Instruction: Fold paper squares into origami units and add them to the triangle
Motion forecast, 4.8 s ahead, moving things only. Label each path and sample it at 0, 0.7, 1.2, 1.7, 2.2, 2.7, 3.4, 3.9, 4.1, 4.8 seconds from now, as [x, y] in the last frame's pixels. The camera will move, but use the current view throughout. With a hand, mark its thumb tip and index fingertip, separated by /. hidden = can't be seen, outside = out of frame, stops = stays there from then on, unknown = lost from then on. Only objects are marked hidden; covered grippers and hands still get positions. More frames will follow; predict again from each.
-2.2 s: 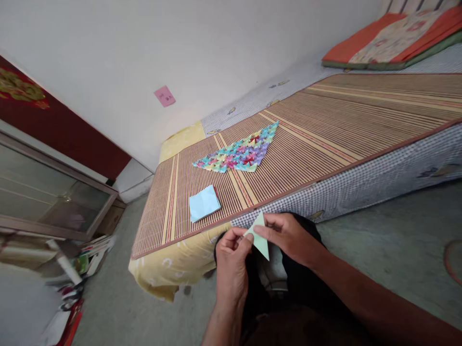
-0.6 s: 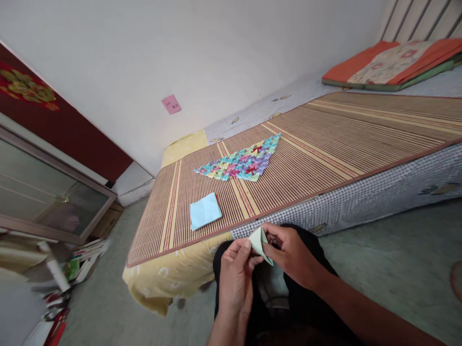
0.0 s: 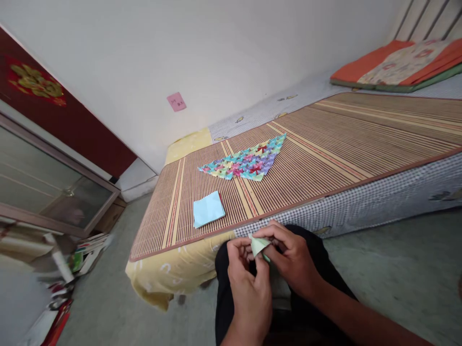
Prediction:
light green folded paper: [259, 247] [253, 251] [257, 248] [260, 252] [262, 256] [266, 261] [268, 253] [260, 249] stops
left hand: [258, 250]/[253, 244] [250, 252]/[252, 251] [248, 247]/[253, 234] [260, 246]/[269, 245] [253, 241]/[268, 249] [256, 244]/[266, 255] [261, 265]/[266, 252] [253, 253]/[255, 249] [250, 249]/[254, 247] [249, 245]/[248, 248]
right hand: [262, 241]/[254, 241] [268, 242]/[260, 241] [264, 236]/[261, 242] [261, 238]/[258, 242] [262, 238]/[259, 247] [261, 242]/[259, 250] [260, 236]/[258, 241] [267, 250]/[262, 248] [268, 244]/[267, 253] [267, 243]/[268, 248]

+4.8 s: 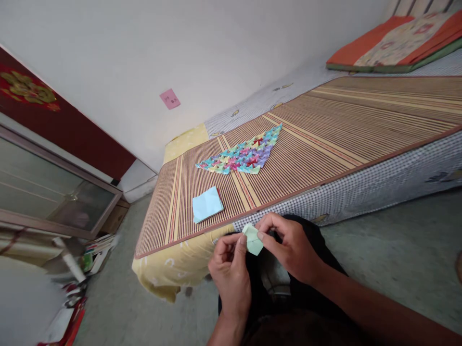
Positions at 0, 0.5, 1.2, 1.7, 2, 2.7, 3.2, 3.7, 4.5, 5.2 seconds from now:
light green folded paper: [253, 239] [265, 251] [255, 227] [252, 231] [254, 231] [250, 229] [253, 235] [258, 249] [252, 236] [260, 242]
left hand: [243, 236]/[244, 239] [257, 236]/[255, 244] [250, 233]/[250, 237] [250, 232]/[245, 221] [246, 235]/[248, 233] [246, 235]/[243, 239] [247, 237]/[245, 244] [253, 237]/[252, 247] [251, 235]/[252, 240] [255, 236]/[255, 237]
right hand: [261, 233]/[262, 237] [262, 237]/[265, 239] [254, 240]/[260, 243] [265, 228]/[260, 234] [266, 236]/[259, 238] [260, 233]/[263, 240] [261, 234]/[264, 241] [259, 238]/[265, 241] [254, 245]/[265, 261] [260, 239]/[266, 247]

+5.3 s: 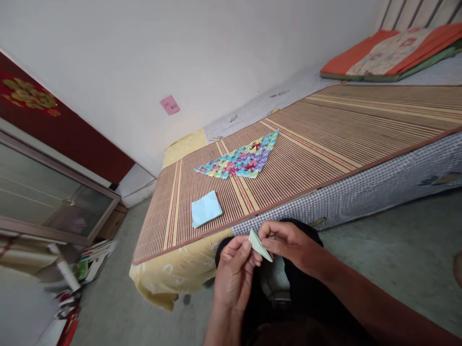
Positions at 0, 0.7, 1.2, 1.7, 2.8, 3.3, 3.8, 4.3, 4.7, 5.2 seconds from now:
light green folded paper: [259, 245] [254, 235] [252, 238] [253, 238] [256, 240] [268, 248] [252, 231] [254, 231] [250, 234] [250, 237]
left hand: [253, 240]/[255, 241] [257, 239]/[249, 238] [251, 243]/[248, 240] [253, 244]/[251, 242] [256, 237]/[253, 234] [265, 243]/[261, 250] [250, 236]/[243, 231] [253, 243]/[250, 234] [248, 241]/[249, 239] [246, 240]/[245, 242]
right hand: [260, 242]/[265, 250] [264, 233]/[258, 233] [266, 239]/[257, 242] [261, 241]/[256, 240] [261, 235]/[263, 236] [256, 231]/[264, 241] [259, 232]/[266, 242] [268, 234]/[257, 236] [261, 239]/[253, 242] [255, 238]/[259, 245]

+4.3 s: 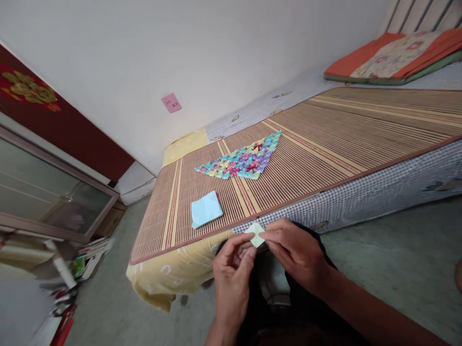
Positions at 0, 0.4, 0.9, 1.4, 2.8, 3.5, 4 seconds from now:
light green folded paper: [256, 235] [252, 237] [251, 240] [252, 239] [251, 241] [254, 248] [255, 245]
left hand: [255, 247]/[252, 237] [249, 245]/[250, 242] [247, 243]/[246, 246] [247, 236]/[251, 248] [244, 240]/[243, 241] [247, 246]/[247, 249] [245, 246]/[248, 250]
right hand: [270, 238]/[260, 240] [264, 243]/[256, 247] [257, 242]/[261, 250] [259, 241]/[264, 247] [257, 242]/[261, 252] [265, 243]/[262, 250] [267, 244]/[260, 241]

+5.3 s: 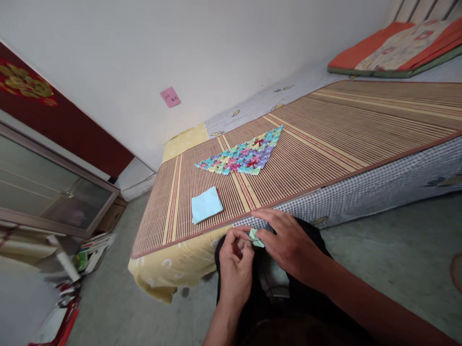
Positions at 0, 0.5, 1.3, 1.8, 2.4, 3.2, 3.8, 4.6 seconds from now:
light green folded paper: [256, 237] [253, 237] [253, 248] [248, 247] [237, 197] [234, 174] [233, 176] [226, 176]
left hand: [251, 238]/[250, 241] [248, 228]/[260, 228] [241, 229]/[260, 229] [241, 227]/[257, 229] [228, 229]/[230, 225] [232, 236]/[237, 233] stops
right hand: [265, 237]/[255, 237] [260, 237]/[254, 241] [269, 231]/[260, 232] [260, 244]/[260, 253] [246, 189]/[243, 195] [233, 172]/[231, 167] [229, 173]/[227, 168] [222, 179]/[224, 179]

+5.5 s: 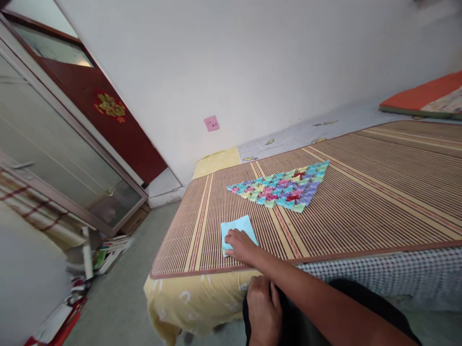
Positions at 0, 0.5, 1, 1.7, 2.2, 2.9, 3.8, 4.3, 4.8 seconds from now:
light blue paper square: [238, 232] [238, 233] [237, 233] [235, 235] [236, 235] [291, 245] [341, 306] [306, 288] [316, 302]
left hand: [267, 283]/[276, 285] [269, 282]/[277, 285] [269, 281]/[277, 288] [269, 281]/[277, 287] [268, 281]/[277, 286] [273, 257]/[273, 244] [283, 285]/[282, 279] unknown
right hand: [224, 250]/[224, 242] [224, 247]/[223, 239] [226, 249]/[224, 240] [235, 250]/[232, 242] [232, 247]/[229, 239] [313, 236]/[312, 242] [367, 274]/[361, 275] [336, 298]/[337, 301] [348, 289]/[354, 300]

